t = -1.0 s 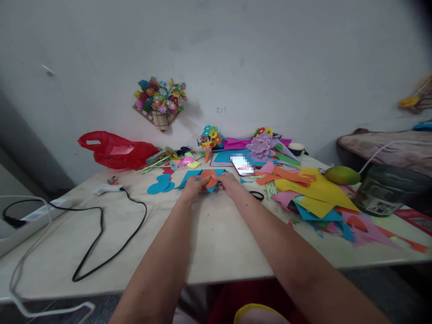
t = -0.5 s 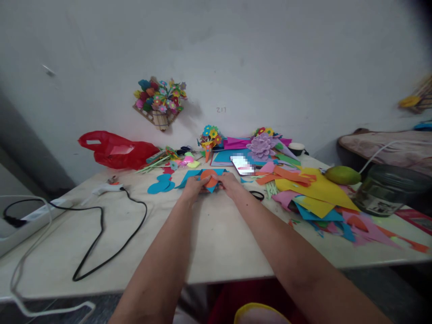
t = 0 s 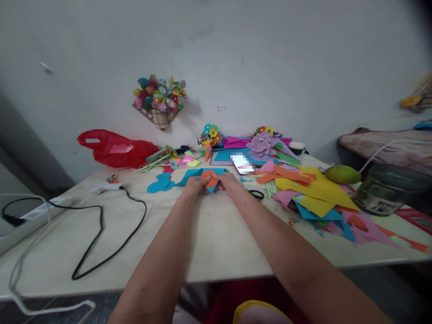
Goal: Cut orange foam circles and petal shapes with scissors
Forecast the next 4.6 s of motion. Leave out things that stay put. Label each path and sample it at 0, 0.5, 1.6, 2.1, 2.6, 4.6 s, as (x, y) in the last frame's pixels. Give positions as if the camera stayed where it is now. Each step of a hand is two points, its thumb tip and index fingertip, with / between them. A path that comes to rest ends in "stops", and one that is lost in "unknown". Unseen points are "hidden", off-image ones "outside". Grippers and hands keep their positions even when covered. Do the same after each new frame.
orange foam circle: (209, 179) (210, 179) (210, 179) (210, 180) (209, 180) (198, 175)
blue foam sheet: (196, 174) (196, 174) (197, 174) (197, 174) (196, 173) (199, 164)
black-handled scissors: (256, 193) (256, 193) (256, 193) (256, 193) (256, 193) (236, 189)
left hand: (213, 176)/(210, 180) (214, 176)/(209, 180) (214, 176)/(211, 180) (216, 176)/(211, 180) (214, 177)/(211, 179) (203, 171)/(197, 174)
right hand: (208, 173)/(219, 176) (208, 174)/(221, 176) (210, 174)/(222, 175) (210, 175)/(222, 176) (208, 174)/(221, 176) (242, 195)/(235, 191)

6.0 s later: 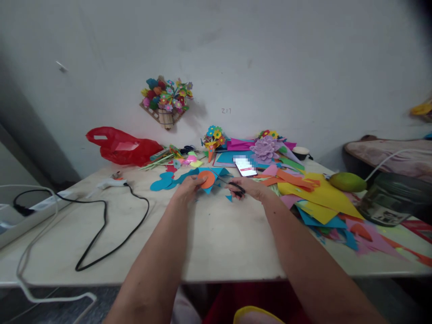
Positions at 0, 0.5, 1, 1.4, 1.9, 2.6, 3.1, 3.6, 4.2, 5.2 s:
blue foam sheet: (198, 172) (198, 172) (197, 174) (198, 174) (197, 175) (199, 176) (200, 176) (203, 176) (205, 176) (204, 186)
black-handled scissors: (234, 187) (233, 186) (232, 187) (229, 185) (227, 185) (228, 182) (227, 184) (227, 184) (225, 178) (226, 175)
left hand: (211, 177)/(205, 178) (211, 178)/(207, 179) (210, 180)/(203, 180) (211, 182)/(205, 182) (208, 184)/(202, 182) (210, 188)/(204, 185) (212, 189)/(202, 186) (211, 189)/(204, 187) (205, 169)/(199, 170) (209, 167)/(205, 170)
right hand: (228, 186)/(233, 191) (223, 187)/(230, 189) (223, 186)/(232, 190) (220, 186)/(227, 190) (220, 191)/(223, 186) (220, 188)/(223, 190) (222, 194)/(223, 190) (221, 192)/(222, 189) (218, 173)/(219, 180) (211, 174)/(221, 173)

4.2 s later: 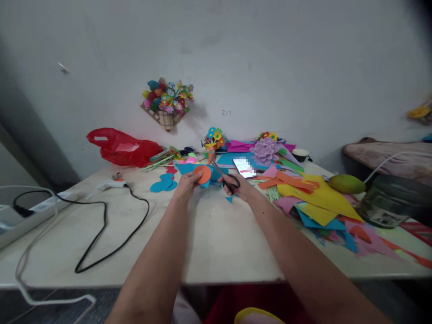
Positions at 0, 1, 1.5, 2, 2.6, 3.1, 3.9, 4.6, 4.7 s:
orange foam circle: (203, 174) (207, 172) (214, 178) (215, 178) (210, 176) (207, 174) stops
blue foam sheet: (205, 177) (204, 188) stops
left hand: (206, 170)/(199, 171) (210, 169)/(205, 171) (218, 175)/(212, 178) (222, 176)/(215, 179) (216, 174)/(211, 176) (211, 171)/(205, 172) stops
right hand: (219, 174)/(219, 182) (212, 176)/(221, 174) (214, 175)/(223, 172) (215, 178)/(221, 172) (213, 176)/(219, 173) (210, 177)/(219, 184) (210, 178)/(216, 185) stops

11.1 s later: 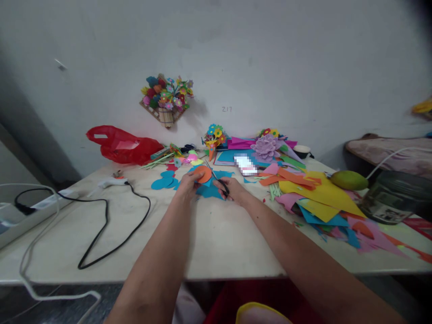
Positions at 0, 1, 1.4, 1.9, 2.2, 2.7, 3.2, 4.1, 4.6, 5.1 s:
left hand: (207, 172)/(203, 170) (205, 174)/(202, 172) (206, 175)/(203, 173) (208, 176)/(205, 173) (207, 176)/(204, 174) (206, 176)/(203, 174) (206, 178)/(204, 176) (207, 178)/(204, 175) (208, 178)/(205, 176) (210, 179)/(205, 179)
right hand: (207, 180)/(217, 186) (207, 183)/(215, 184) (210, 183)/(214, 185) (210, 181)/(215, 184) (207, 180)/(215, 183) (209, 181)/(215, 183) (211, 183)/(215, 184) (210, 184)/(214, 183) (218, 185)/(222, 181) (226, 193)/(220, 190)

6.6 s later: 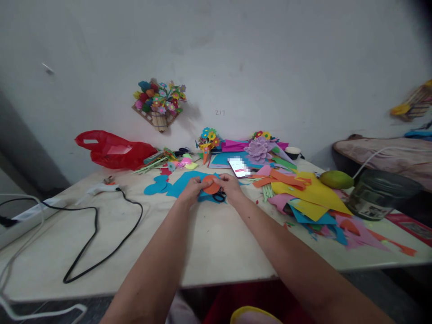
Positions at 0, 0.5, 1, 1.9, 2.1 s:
orange foam circle: (211, 184) (212, 183) (198, 177) (194, 176) (194, 175)
black-handled scissors: (219, 196) (219, 196) (216, 194) (217, 184) (218, 181)
left hand: (216, 179)/(204, 184) (218, 180)/(210, 182) (203, 173)/(196, 176) (197, 172)/(192, 173) (195, 172)/(191, 172)
right hand: (208, 175)/(219, 180) (210, 173)/(219, 181) (218, 189)/(217, 184) (222, 189)/(215, 182) (214, 183)/(212, 178)

